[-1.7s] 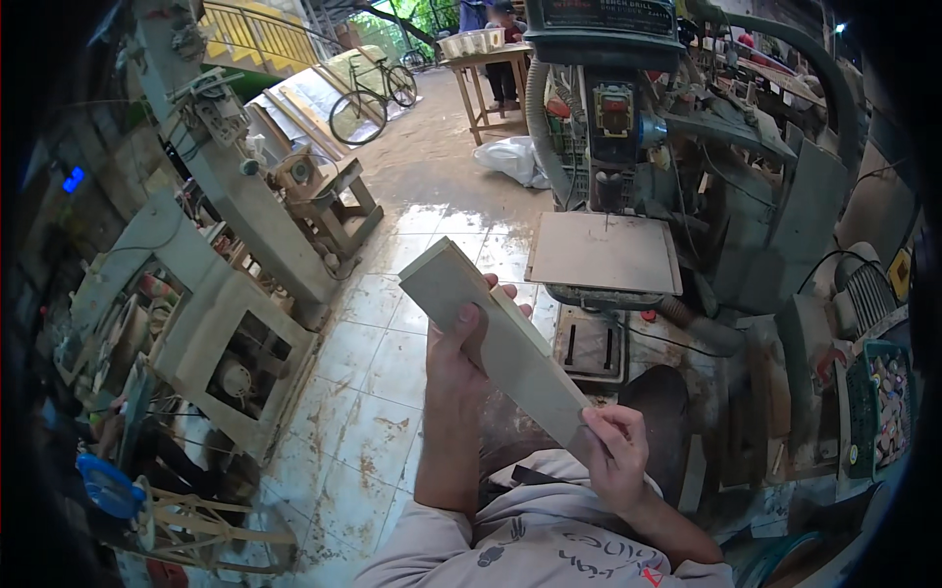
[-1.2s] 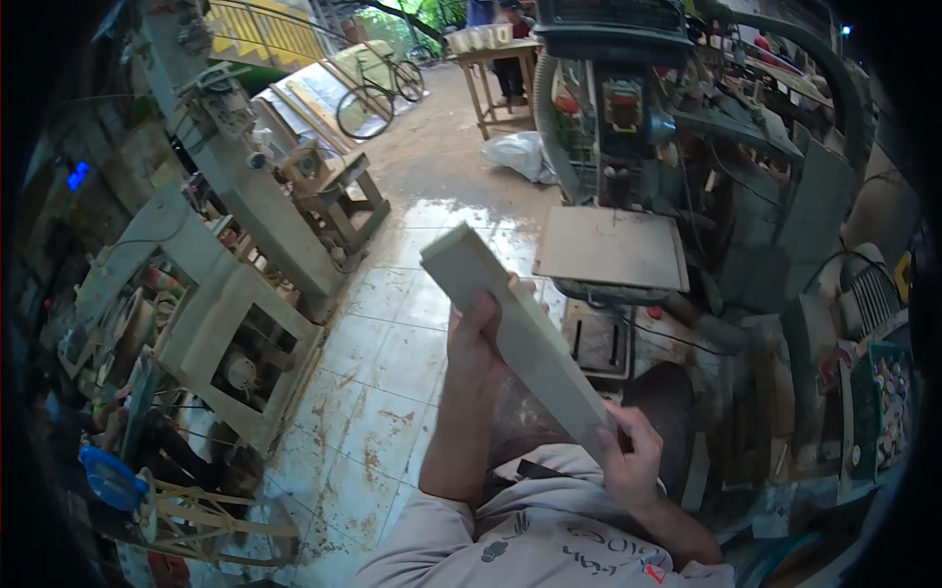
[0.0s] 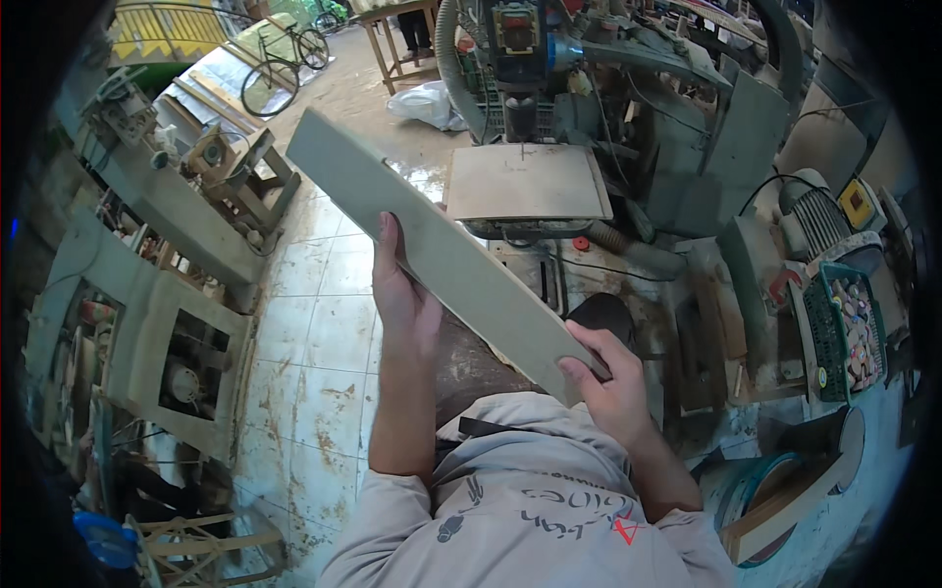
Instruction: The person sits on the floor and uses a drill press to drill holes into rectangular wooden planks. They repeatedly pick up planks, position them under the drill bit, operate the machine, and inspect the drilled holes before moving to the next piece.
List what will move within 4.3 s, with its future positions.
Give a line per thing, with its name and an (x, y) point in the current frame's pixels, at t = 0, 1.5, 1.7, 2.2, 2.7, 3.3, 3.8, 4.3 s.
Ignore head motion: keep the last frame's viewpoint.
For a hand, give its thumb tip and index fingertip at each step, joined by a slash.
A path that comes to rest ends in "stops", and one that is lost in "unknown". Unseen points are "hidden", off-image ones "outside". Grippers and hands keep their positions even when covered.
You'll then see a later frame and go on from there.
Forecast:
wooden drilling template with raised edge strips: (442, 298) (394, 265) (390, 231) (493, 179) (556, 237) (490, 277) (436, 238) (449, 215)
rectangular wooden plank: (442, 257) (406, 237) (390, 215) (514, 169) hidden hidden hidden hidden
left hand: (373, 216)/(414, 198) (372, 209)/(411, 197) (420, 229)/(413, 193) (480, 300)/(456, 231) (494, 331)/(498, 272) (440, 341)/(452, 282) (404, 276)/(425, 243) (410, 243)/(439, 215)
right hand: (564, 367)/(570, 324) (546, 381)/(552, 329) (541, 385)/(546, 334) (533, 311)/(538, 235) (567, 239)/(568, 206) (570, 229)/(561, 229) (574, 166)/(565, 196) outside

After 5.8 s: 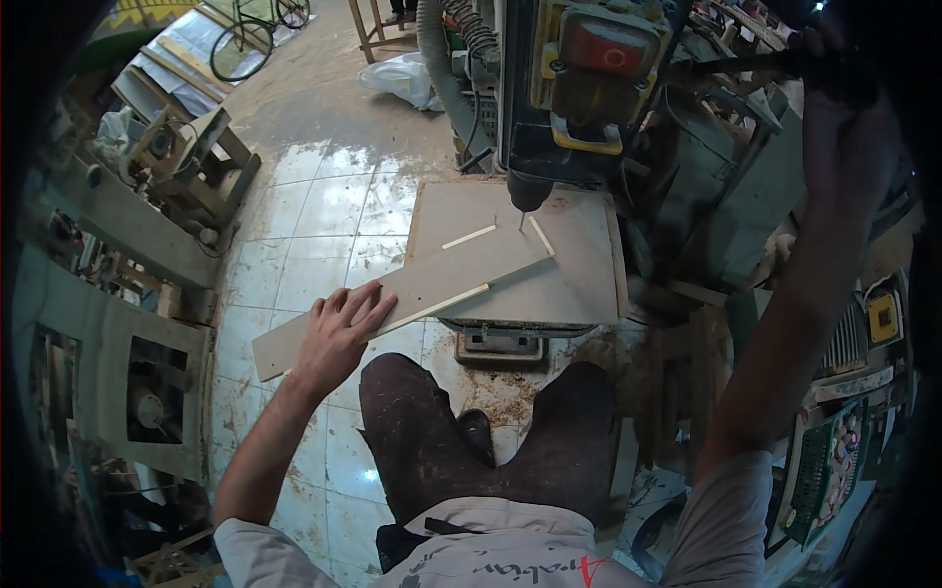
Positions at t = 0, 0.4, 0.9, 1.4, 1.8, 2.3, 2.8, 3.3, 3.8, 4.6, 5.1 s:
wooden drilling template with raised edge strips: (408, 293) (411, 292) (409, 293) (412, 288) (421, 306) (461, 304) (524, 307) (530, 254) (529, 245) (537, 245) (537, 246)
drill press feed lever with black grip: (824, 71) (818, 223) (754, 285) hidden hidden hidden hidden hidden hidden hidden hidden
left hand: (361, 332)/(390, 296) (362, 333)/(391, 297) (358, 336)/(391, 298) (361, 328)/(396, 294) (376, 356)/(405, 312) (443, 378)/(445, 320) (463, 317)/(486, 286) (493, 270)/(488, 229) (503, 262)/(484, 233) (518, 268)/(497, 240) (519, 270)/(499, 241)

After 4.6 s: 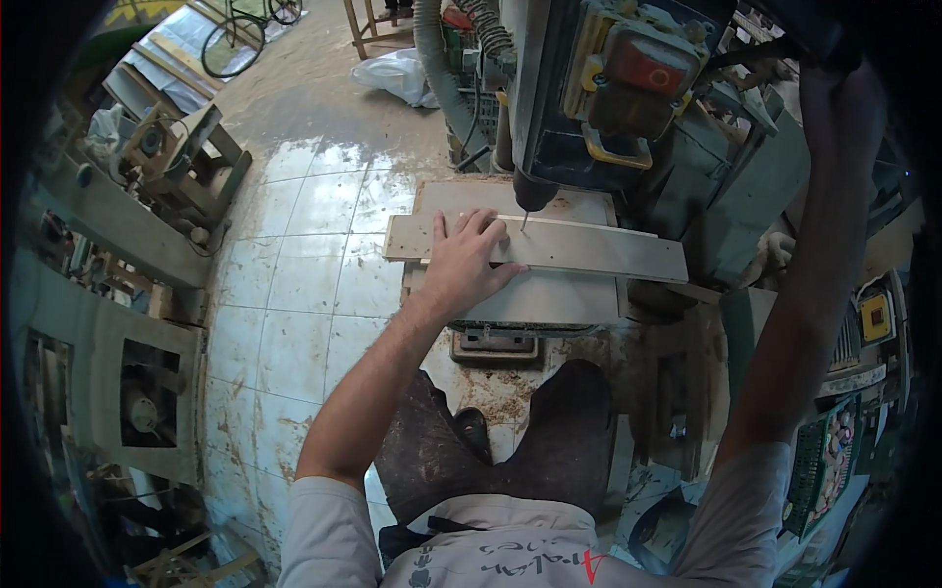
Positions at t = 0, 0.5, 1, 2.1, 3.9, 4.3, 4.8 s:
wooden drilling template with raised edge strips: (537, 245) (537, 247) (536, 246) (534, 246) (515, 223) stops
drill press feed lever with black grip: hidden hidden hidden (829, 82) hidden (842, 155) (752, 284)
left hand: (518, 269)/(497, 241) (518, 271)/(499, 241) (519, 269)/(497, 240) (516, 268)/(495, 244) (489, 241)/(469, 215) stops

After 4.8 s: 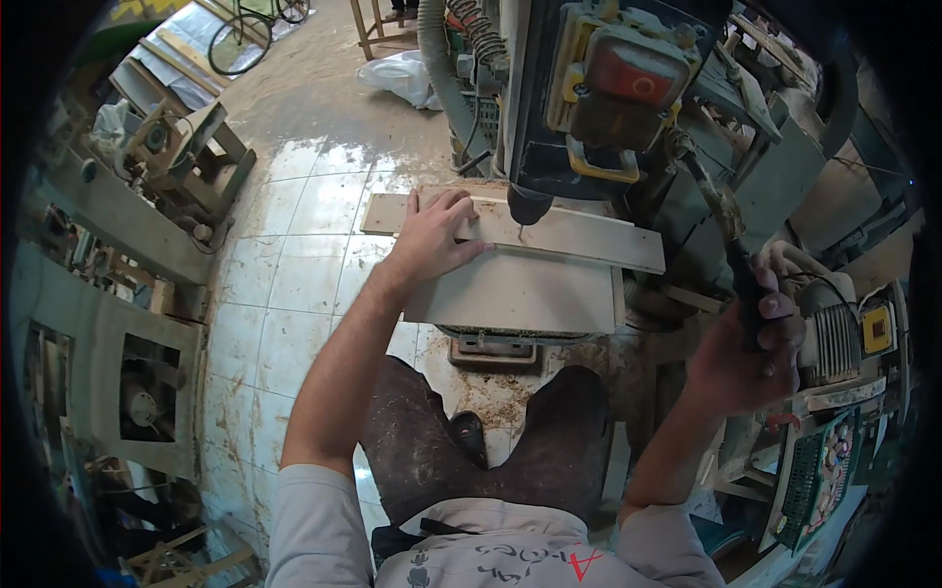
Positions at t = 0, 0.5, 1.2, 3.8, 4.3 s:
wooden drilling template with raised edge strips: (514, 228) (511, 226) (474, 249) hidden (399, 298)
drill press feed lever with black grip: (749, 294) (823, 55) hidden hidden hidden
left hand: (485, 248)/(467, 220) (482, 245)/(463, 220) (480, 280)/(478, 238) unknown

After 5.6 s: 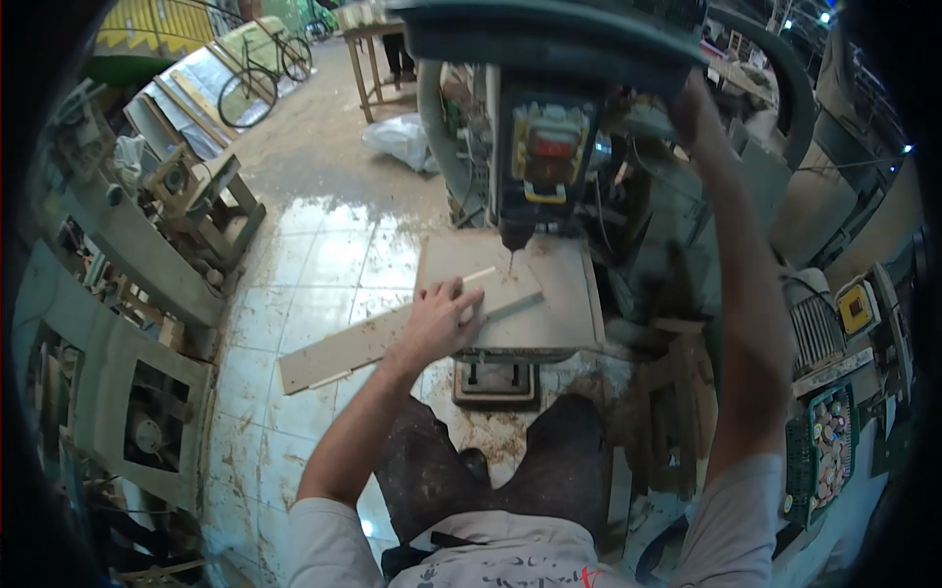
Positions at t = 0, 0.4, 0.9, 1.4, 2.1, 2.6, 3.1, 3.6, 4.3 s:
wooden drilling template with raised edge strips: (408, 328) (431, 364) (512, 349) (427, 346) (354, 370) stops
rectangular wooden plank: hidden hidden (533, 335) (525, 355) (688, 516) (653, 538) (637, 540) (630, 527) (628, 526)
left hand: (473, 325)/(471, 297) (500, 370)/(506, 332) (547, 366)/(549, 305) (431, 331)/(423, 286) (302, 324)/(301, 293) (300, 330)/(295, 299) stops
right hand: (657, 87)/(668, 65) (596, 364)/(612, 326) (557, 351)/(555, 295) (555, 359)/(561, 306) (679, 508)/(706, 504) (645, 558)/(646, 550) outside/(620, 583) (607, 577)/(607, 575) (602, 575)/(600, 574)

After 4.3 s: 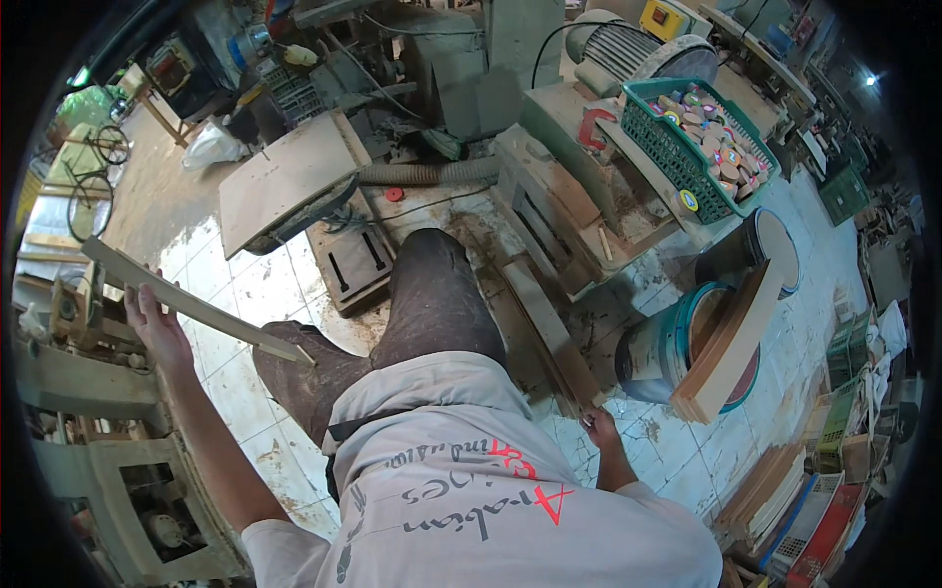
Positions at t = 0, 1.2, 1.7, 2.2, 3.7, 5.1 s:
wooden drilling template with raised edge strips: (191, 306) (197, 310) (181, 307) (177, 269) (137, 344) (276, 312)
rectangular wooden plank: (743, 338) (758, 341) (775, 254) (405, 133) (290, 213) (340, 151)
left hand: (141, 288)/(134, 275) (140, 297)/(136, 283) (132, 299)/(128, 274) (124, 280)/(136, 220) (95, 414)/(90, 379) (246, 375)/(263, 327)
right hand: (588, 406)/(587, 407) (755, 343)/(765, 346) (787, 309)/(754, 259) (470, 244)/(439, 210) (305, 276)/(298, 235) (344, 244)/(342, 193)

